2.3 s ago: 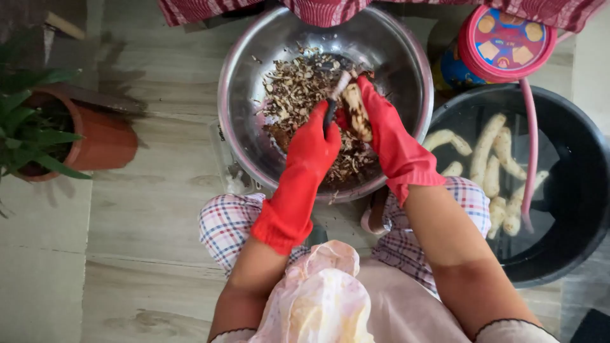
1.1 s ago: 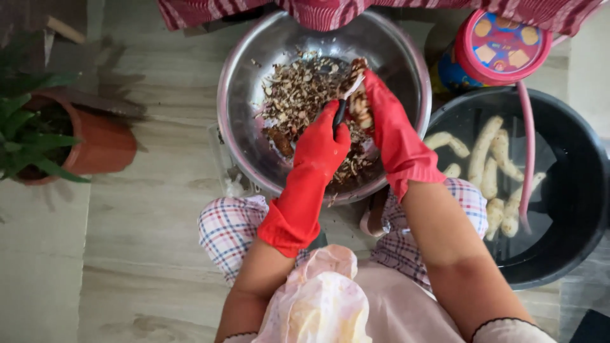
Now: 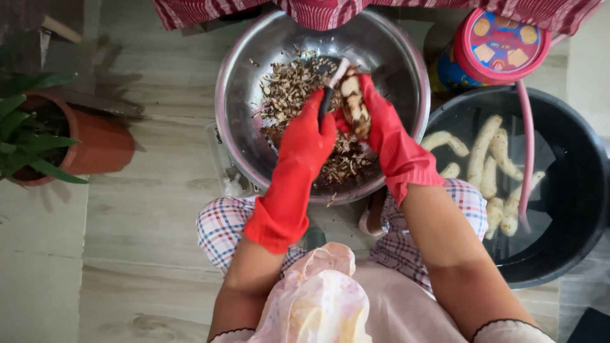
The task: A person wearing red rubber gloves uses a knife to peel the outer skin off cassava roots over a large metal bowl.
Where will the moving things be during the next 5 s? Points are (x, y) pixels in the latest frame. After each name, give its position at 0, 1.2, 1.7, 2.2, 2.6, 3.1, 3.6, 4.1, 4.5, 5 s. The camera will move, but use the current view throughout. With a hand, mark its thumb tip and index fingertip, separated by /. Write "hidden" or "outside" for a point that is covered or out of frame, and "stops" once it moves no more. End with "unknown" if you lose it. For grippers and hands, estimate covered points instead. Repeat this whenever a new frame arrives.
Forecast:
cassava root: (355, 103) (344, 107) (338, 105) (342, 93) (355, 87) (344, 100) (347, 101) (346, 103) (348, 104) (349, 98)
black-handled peeler: (330, 92) (322, 91) (320, 90) (313, 83) (339, 110) (331, 94) (322, 86) (332, 94) (326, 96) (324, 86)
left hand: (333, 119)/(327, 94) (329, 119)/(320, 95) (316, 113)/(309, 92) (317, 110)/(303, 83) (338, 136)/(331, 111) (331, 117)/(324, 94) (324, 113)/(317, 92) (332, 119)/(328, 98) (322, 120)/(317, 99) (328, 118)/(321, 92)
right hand: (364, 76)/(350, 95) (352, 79)/(343, 93) (333, 89)/(338, 82) (321, 109)/(337, 79) (329, 115)/(350, 76) (334, 129)/(343, 89) (323, 118)/(340, 86) (316, 123)/(334, 86) (323, 130)/(336, 88) (325, 109)/(352, 77)

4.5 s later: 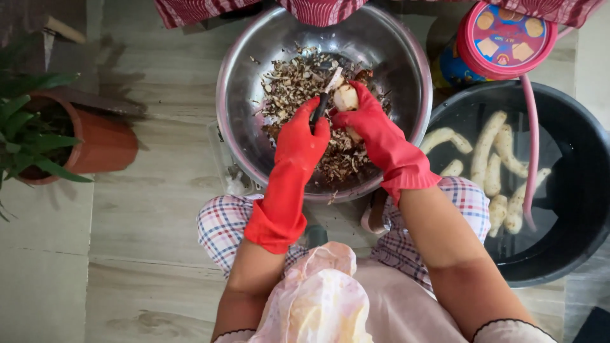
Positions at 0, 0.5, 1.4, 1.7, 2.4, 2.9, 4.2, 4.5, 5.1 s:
cassava root: (347, 103) (347, 97) (354, 88) (355, 94) (353, 86) (352, 93) (362, 94) (363, 90) (365, 89)
black-handled peeler: (325, 95) (323, 86) (341, 110) (341, 105) (347, 109) (334, 87) (347, 96) (351, 110) (351, 110)
left hand: (321, 119)/(316, 98) (327, 118)/(319, 91) (339, 137)/(336, 115) (340, 127)/(334, 103) (346, 136)/(342, 114) (330, 110)/(324, 92) (342, 124)/(337, 97) (347, 138)/(345, 111) (347, 140)/(344, 114)
right hand: (322, 130)/(335, 87) (323, 109)/(351, 76) (335, 125)/(342, 96) (337, 119)/(343, 93) (340, 100)/(350, 80) (340, 111)/(350, 77) (361, 66)/(358, 68) (354, 72)/(360, 66) (381, 63)/(362, 78)

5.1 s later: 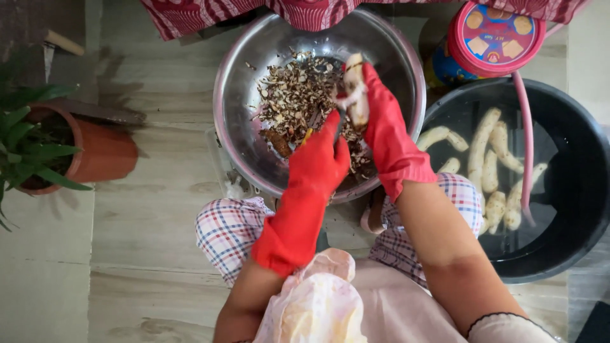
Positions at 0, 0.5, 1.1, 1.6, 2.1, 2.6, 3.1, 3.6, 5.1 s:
cassava root: (356, 91) (359, 90) (356, 90) (359, 88) (355, 95) (362, 89) (359, 89) (356, 95) (369, 62)
black-handled peeler: (343, 111) (344, 109) (331, 104) (330, 97) (342, 103) (347, 128) (348, 129) (340, 107) (346, 118)
left hand: (340, 141)/(336, 115) (338, 139)/(335, 113) (330, 133)/(324, 108) (327, 127)/(322, 104) (338, 133)/(334, 108) (340, 155)/(337, 127) (341, 155)/(339, 126) (336, 137)/(333, 112) (340, 152)/(335, 122)
right hand: (371, 65)/(354, 79) (362, 62)/(345, 67) (358, 64)/(345, 77) (378, 76)/(357, 62) (360, 64)/(345, 79) (365, 60)/(340, 71) (367, 63)/(345, 63) (369, 63)/(347, 69) (384, 52)/(359, 64)

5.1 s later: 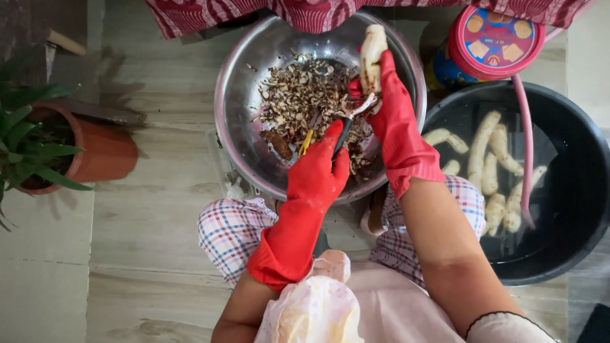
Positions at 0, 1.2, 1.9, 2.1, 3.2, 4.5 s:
cassava root: (372, 65) (361, 78) (345, 94) (343, 98) (351, 91) (351, 91)
black-handled peeler: (349, 120) (341, 116) (315, 78) (312, 81) (325, 98) (326, 91)
left hand: (342, 153)/(338, 124) (335, 146)/(332, 119) (317, 111)/(308, 85) (310, 110)/(298, 85) (329, 129)/(315, 97) (328, 117)/(323, 94)
right hand: (387, 55)/(361, 67) (354, 81)/(347, 87) (341, 104)/(342, 89) (337, 107)/(339, 87) (323, 88)/(339, 80) (331, 103)/(350, 76)

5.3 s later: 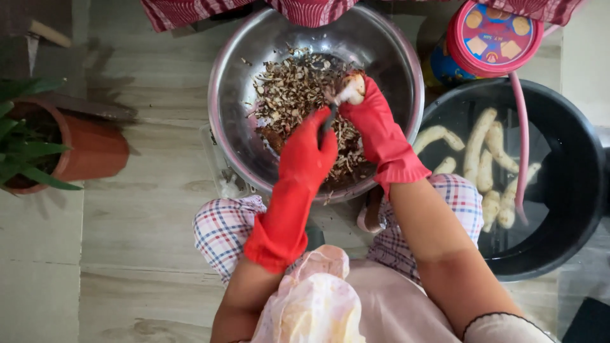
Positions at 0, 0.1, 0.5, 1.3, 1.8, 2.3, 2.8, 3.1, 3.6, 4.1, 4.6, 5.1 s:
cassava root: (354, 89) (351, 91) (351, 91) (335, 108) (344, 99) (345, 102) (352, 102) (348, 114) (354, 103) (350, 108) (352, 104) (356, 106)
black-handled peeler: (335, 105) (340, 109) (335, 108) (323, 99) (328, 99) (327, 98) (334, 116) (316, 90) (343, 133) (333, 102) (340, 130) (335, 130)
left hand: (333, 129)/(327, 108) (336, 133)/(333, 112) (333, 130)/(329, 110) (325, 124)/(321, 105) (326, 126)/(321, 104) (326, 125)/(321, 104) (327, 139)/(324, 117) (311, 118)/(308, 98) (335, 167)/(333, 139) (332, 130)/(328, 108) (335, 158)/(333, 132) (330, 160)/(326, 133)
right hand: (326, 109)/(338, 84) (329, 107)/(337, 87) (338, 102)/(340, 98) (339, 113)/(338, 102) (325, 125)/(336, 89) (336, 123)/(336, 101) (333, 124)/(335, 102) (332, 116)/(338, 92) (363, 68)/(346, 66) (348, 81)/(340, 79) (344, 101)/(343, 78) (345, 72)/(337, 84)

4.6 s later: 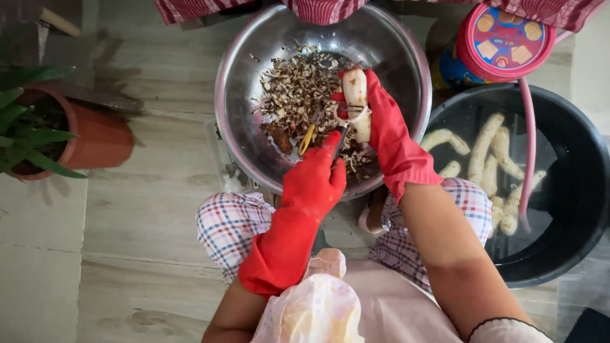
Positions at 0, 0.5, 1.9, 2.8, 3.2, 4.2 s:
cassava root: (357, 103) (361, 104) (360, 105) (358, 106) (348, 107) (372, 88)
black-handled peeler: (345, 129) (340, 128) (339, 116) (344, 119) (328, 104) (334, 101)
left hand: (339, 157)/(337, 130) (334, 158)/(330, 130) (332, 151)/(330, 125) (334, 148)/(333, 121) (324, 129)/(324, 104) (334, 120)/(330, 107)
right hand: (350, 99)/(350, 76) (351, 71)/(343, 83) (372, 69)/(351, 70) (374, 82)/(346, 69) (325, 110)/(334, 79) (351, 108)/(366, 82)

